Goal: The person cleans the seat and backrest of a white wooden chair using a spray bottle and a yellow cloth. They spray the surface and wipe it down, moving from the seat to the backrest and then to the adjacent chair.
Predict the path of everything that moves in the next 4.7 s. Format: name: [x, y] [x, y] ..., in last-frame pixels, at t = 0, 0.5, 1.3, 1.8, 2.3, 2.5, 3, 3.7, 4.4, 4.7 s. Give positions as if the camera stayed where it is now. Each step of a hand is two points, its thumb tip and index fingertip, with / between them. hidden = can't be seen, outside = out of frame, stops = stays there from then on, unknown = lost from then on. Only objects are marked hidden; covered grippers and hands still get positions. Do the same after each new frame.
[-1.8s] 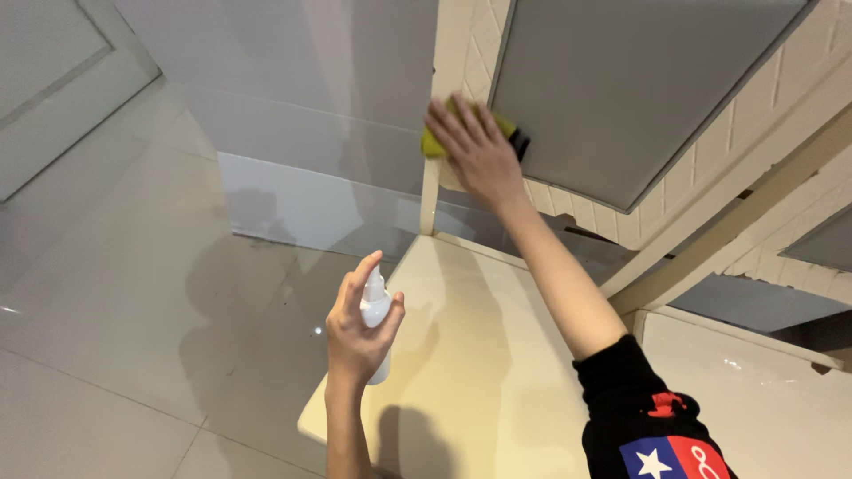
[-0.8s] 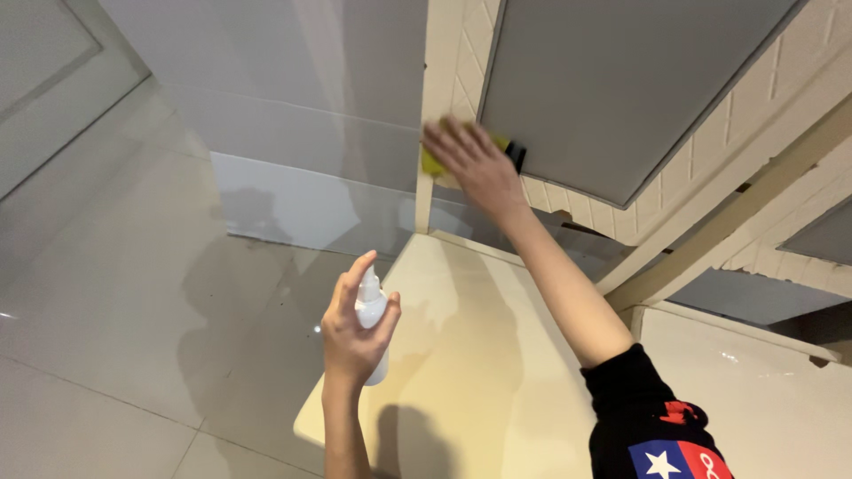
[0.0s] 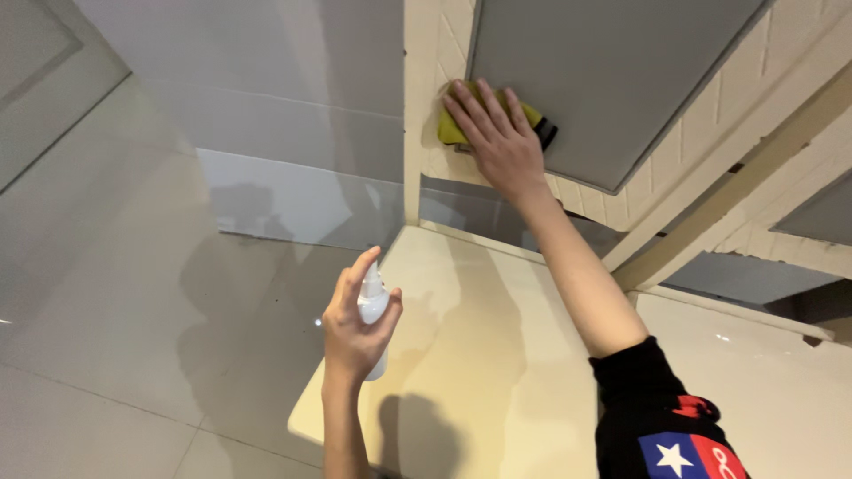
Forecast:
white spray bottle: [374, 317] [385, 324] [481, 348] [595, 415] outside outside outside outside outside outside
yellow cloth with dark edge: [493, 122] [550, 142] [757, 212] outside outside outside outside outside outside outside
left hand: [397, 294]/[372, 251] [410, 298]/[388, 254] [505, 333]/[502, 285] [619, 403]/[632, 355] outside/[758, 456] outside outside outside/[827, 471] outside outside
right hand: [466, 141]/[451, 100] [535, 152]/[509, 116] [727, 219]/[734, 175] [834, 357]/outside outside outside outside outside outside outside

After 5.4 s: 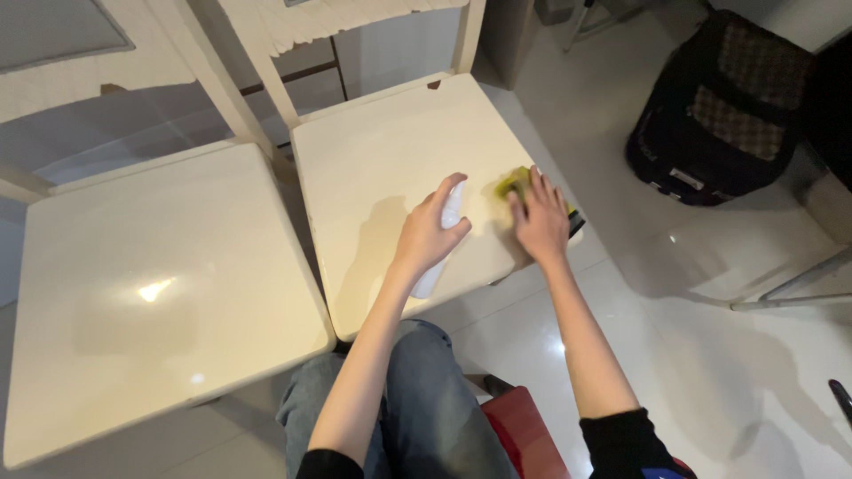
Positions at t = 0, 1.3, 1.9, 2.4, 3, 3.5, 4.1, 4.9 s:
white spray bottle: [441, 237] [394, 241] [388, 239] [384, 240] [380, 232] [381, 235] [374, 236] [364, 239]
yellow cloth with dark edge: [537, 200] [490, 172] [525, 184] [539, 218] [540, 215] [532, 164] [485, 186] [460, 217]
left hand: [465, 222]/[462, 174] [416, 223]/[408, 172] [411, 221]/[401, 172] [408, 222]/[398, 172] [405, 217]/[393, 165] [404, 216]/[393, 165] [398, 221]/[389, 167] [388, 221]/[377, 168]
right hand: [509, 196]/[520, 170] [463, 178]/[468, 148] [495, 184]/[503, 156] [513, 218]/[522, 190] [512, 219]/[525, 188] [509, 160]/[521, 134] [460, 191]/[462, 159] [435, 228]/[434, 194]

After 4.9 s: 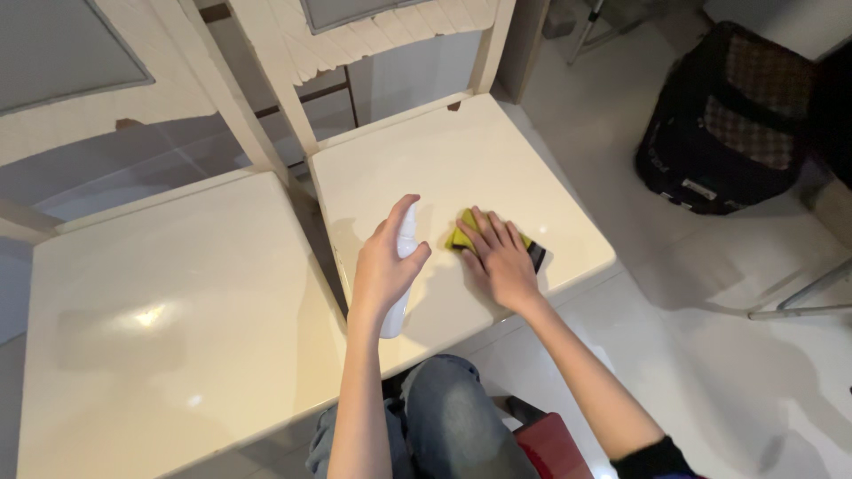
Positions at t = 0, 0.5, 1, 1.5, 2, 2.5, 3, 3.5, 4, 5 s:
white spray bottle: [402, 266] [399, 262] [397, 265] [388, 263] [382, 265] [371, 267] [373, 269] [372, 269] [369, 265] [360, 262]
yellow cloth with dark edge: [491, 239] [492, 170] [475, 212] [463, 182] [462, 186] [448, 195] [449, 172] [446, 217] [432, 164] [407, 191]
left hand: [425, 248]/[414, 195] [423, 246]/[411, 193] [420, 247]/[407, 196] [412, 244]/[396, 193] [405, 244]/[389, 193] [395, 242]/[375, 194] [394, 246]/[376, 197] [393, 243]/[374, 194] [388, 241]/[368, 190] [380, 238]/[356, 188]
right hand: [466, 251]/[464, 216] [467, 180]/[469, 150] [450, 222]/[448, 190] [437, 193]/[438, 162] [436, 196]/[435, 166] [425, 209]/[425, 177] [421, 183]/[420, 152] [420, 234]/[413, 199] [406, 177]/[403, 146] [379, 210]/[375, 176]

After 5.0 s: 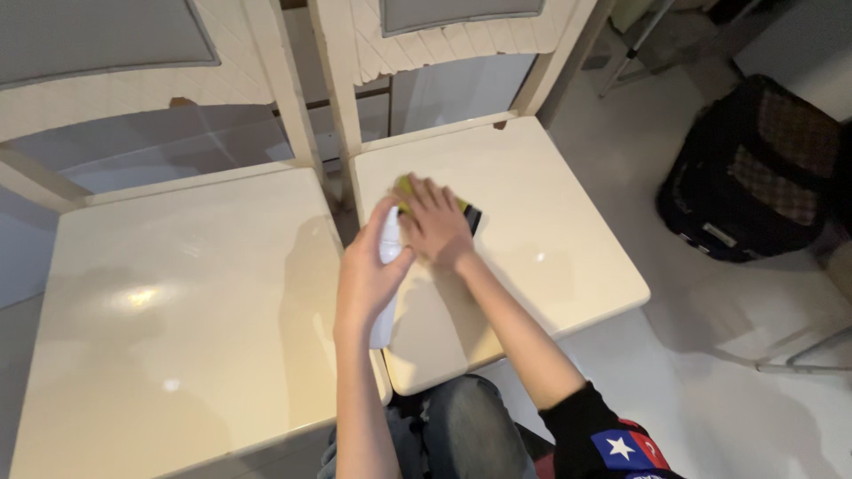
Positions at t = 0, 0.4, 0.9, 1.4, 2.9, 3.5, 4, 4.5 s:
white spray bottle: [386, 273] [381, 275] [370, 273] [367, 274] [274, 308] [268, 302] [243, 307] [245, 303]
yellow cloth with dark edge: [431, 205] [422, 209] [410, 217] [400, 204] [401, 225] [374, 246] [332, 203] [331, 232]
left hand: [408, 251]/[391, 197] [402, 250]/[384, 197] [391, 248]/[372, 196] [389, 250]/[365, 199] [289, 275]/[259, 222] [286, 272]/[256, 219] [262, 276]/[229, 224] [261, 273]/[229, 222]
right hand: [402, 221]/[401, 186] [391, 222]/[383, 193] [387, 237]/[375, 197] [371, 220]/[367, 191] [377, 234]/[375, 212] [354, 261]/[346, 232] [308, 219]/[300, 189] [302, 254]/[291, 224]

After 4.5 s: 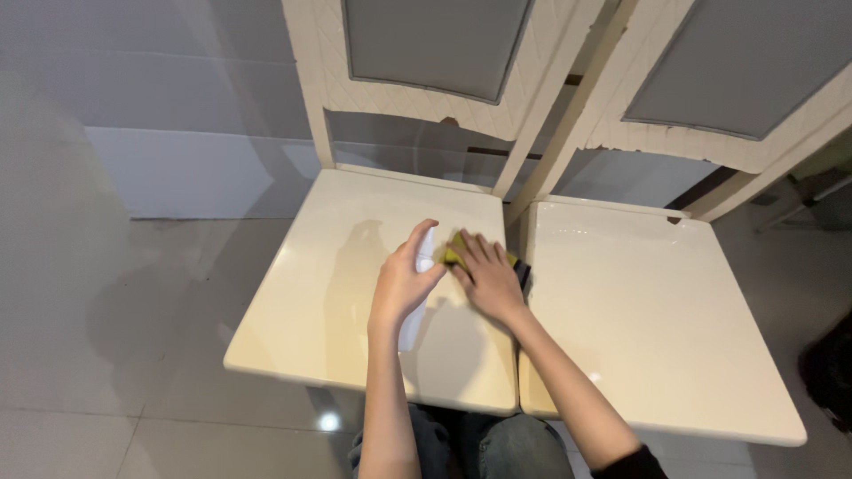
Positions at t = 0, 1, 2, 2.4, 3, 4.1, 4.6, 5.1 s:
white spray bottle: [418, 287] [396, 292] [365, 291] [359, 295] [344, 299] [316, 307] stops
yellow cloth with dark edge: [483, 259] [449, 241] [422, 254] [412, 244] [404, 266] [377, 250] [363, 244] [363, 266]
left hand: [440, 268]/[433, 221] [417, 268]/[406, 223] [383, 269]/[368, 223] [373, 268]/[357, 226] [360, 272]/[345, 232] [327, 278]/[308, 237] [322, 274]/[301, 236] [319, 278]/[298, 236]
right hand: [454, 268]/[452, 241] [419, 250]/[421, 225] [396, 270]/[393, 242] [384, 260]/[381, 232] [379, 282]/[374, 254] [350, 265]/[345, 238] [343, 263]/[332, 232] [336, 293]/[326, 265]

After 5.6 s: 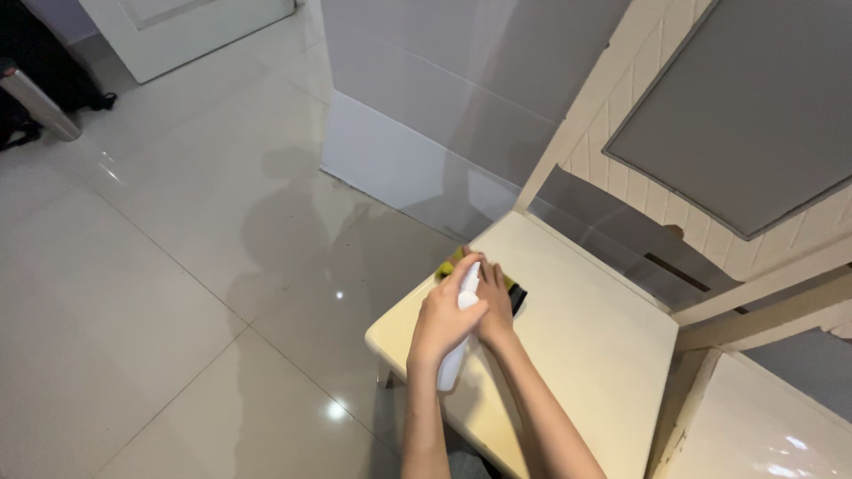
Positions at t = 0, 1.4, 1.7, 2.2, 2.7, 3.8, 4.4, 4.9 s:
white spray bottle: [459, 323] [466, 332] [464, 333] [462, 335] [463, 339] [472, 335] [486, 338] [486, 335]
yellow cloth with dark edge: [481, 281] [471, 283] [495, 314] [516, 289] [522, 320] [539, 291] [553, 327] [554, 311]
left hand: [484, 301]/[478, 254] [489, 308]/[485, 259] [489, 311]/[483, 263] [486, 315]/[481, 266] [488, 315]/[480, 269] [497, 316]/[493, 267] [511, 321]/[511, 272] [511, 319]/[510, 271]
right hand: [451, 292]/[450, 258] [446, 289]/[446, 256] [458, 330]/[460, 292] [488, 294]/[489, 266] [491, 327]/[489, 298] [511, 295]/[512, 269] [523, 329]/[523, 300] [524, 316]/[526, 288]

